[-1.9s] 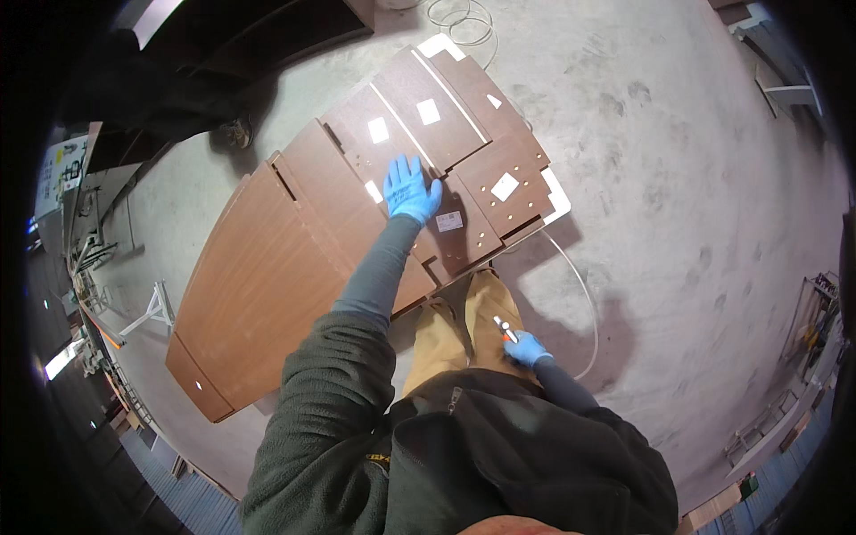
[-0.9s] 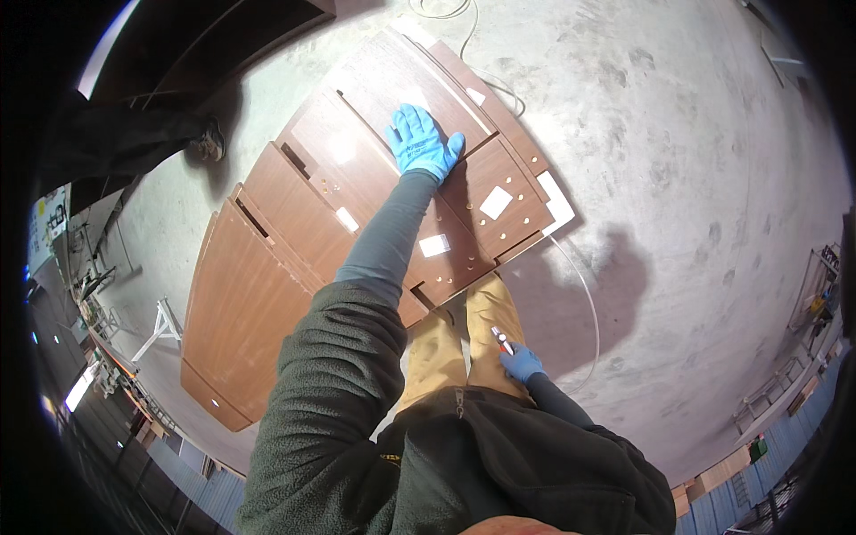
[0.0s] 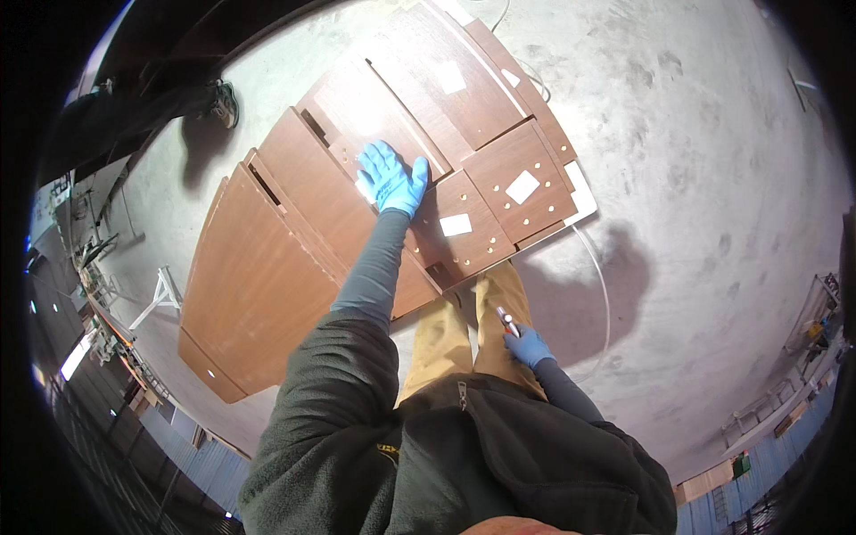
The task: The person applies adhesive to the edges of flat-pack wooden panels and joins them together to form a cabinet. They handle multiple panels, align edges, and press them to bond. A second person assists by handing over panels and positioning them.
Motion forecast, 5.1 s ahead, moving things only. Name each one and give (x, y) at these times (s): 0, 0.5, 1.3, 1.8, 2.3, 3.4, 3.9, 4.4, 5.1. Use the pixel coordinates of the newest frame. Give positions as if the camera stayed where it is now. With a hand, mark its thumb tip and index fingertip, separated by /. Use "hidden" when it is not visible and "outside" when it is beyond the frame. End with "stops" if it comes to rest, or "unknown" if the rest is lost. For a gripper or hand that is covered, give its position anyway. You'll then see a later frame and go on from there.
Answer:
air blow gun with orange trigger and hose: (508, 322) (510, 226) (503, 157) (496, 105) (510, 109) (570, 228) (580, 195) (588, 199) (547, 176)
left hand: (424, 162)/(377, 142) (479, 152)/(458, 100) unknown
right hand: (508, 335)/(510, 335) (522, 220)/(504, 229) (488, 161)/(489, 170) (491, 131)/(518, 117) (494, 125)/(515, 131) (567, 226)/(557, 234) (566, 208)/(581, 208) (566, 206)/(571, 208) (539, 173)/(531, 191)

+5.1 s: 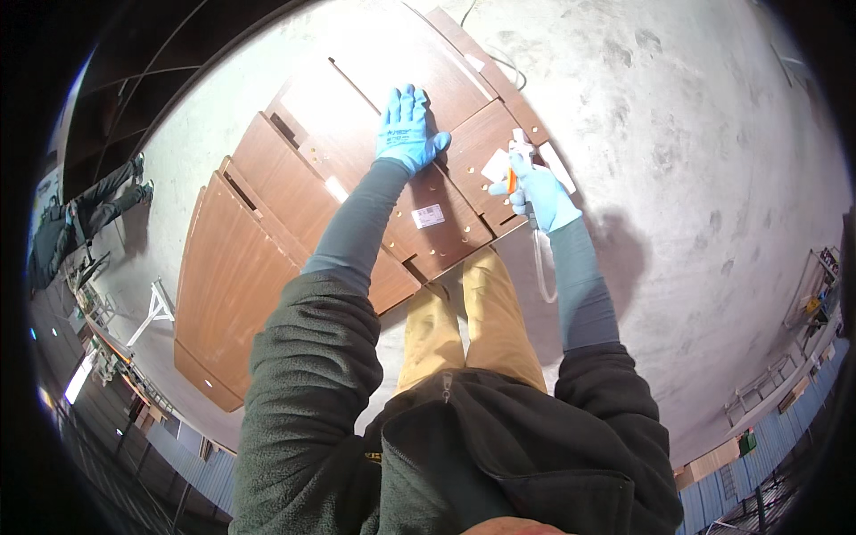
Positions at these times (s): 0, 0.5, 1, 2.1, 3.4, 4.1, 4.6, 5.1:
air blow gun with orange trigger and hose: (518, 159) (475, 238) (460, 268) (473, 271) (326, 280) (332, 383) (341, 423) (329, 422)
left hand: (447, 135)/(419, 89) (442, 134)/(421, 87) (410, 228)/(387, 178) (414, 228)/(390, 179) (361, 357)/(334, 337) (365, 396)/(364, 387) (324, 408)/(341, 395) (309, 421)/(321, 410)
right hand: (509, 157)/(503, 175) (468, 236)/(477, 258) (450, 269)/(457, 287) (465, 269)/(467, 286) (314, 286)/(332, 286) (325, 384)/(339, 386) (337, 435)/(342, 430) (336, 429)/(345, 421)

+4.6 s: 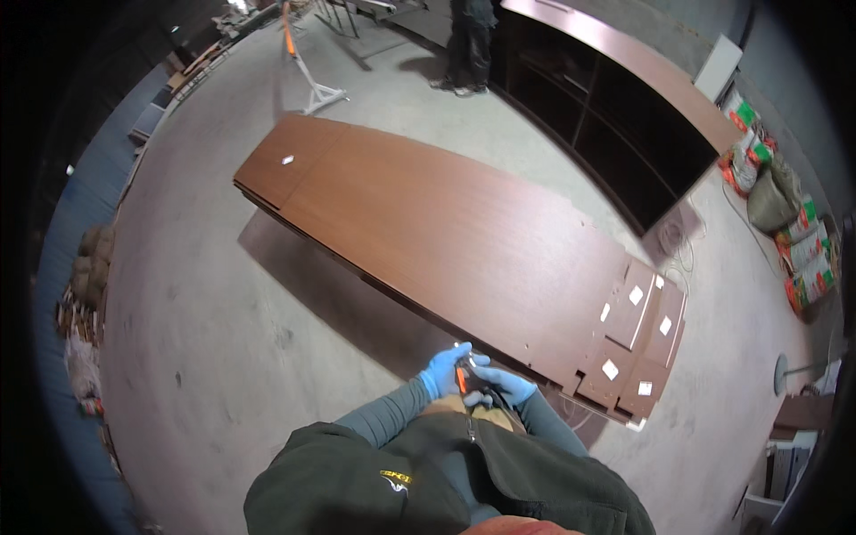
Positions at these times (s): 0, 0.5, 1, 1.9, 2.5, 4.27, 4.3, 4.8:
air blow gun with orange trigger and hose: (463, 366) (427, 350) (442, 371) (461, 397) (431, 395) (414, 406) stops
left hand: (466, 344)/(485, 358) (418, 326)/(436, 338) (298, 396)/(300, 396) (321, 373)/(319, 381) (326, 364)/(325, 372) (332, 355)/(325, 359) stops
right hand: (478, 369)/(465, 371) (441, 362)/(437, 368) (442, 405)/(455, 409) (453, 405)/(472, 409) (430, 399)/(450, 405) (410, 407)/(426, 415) stops

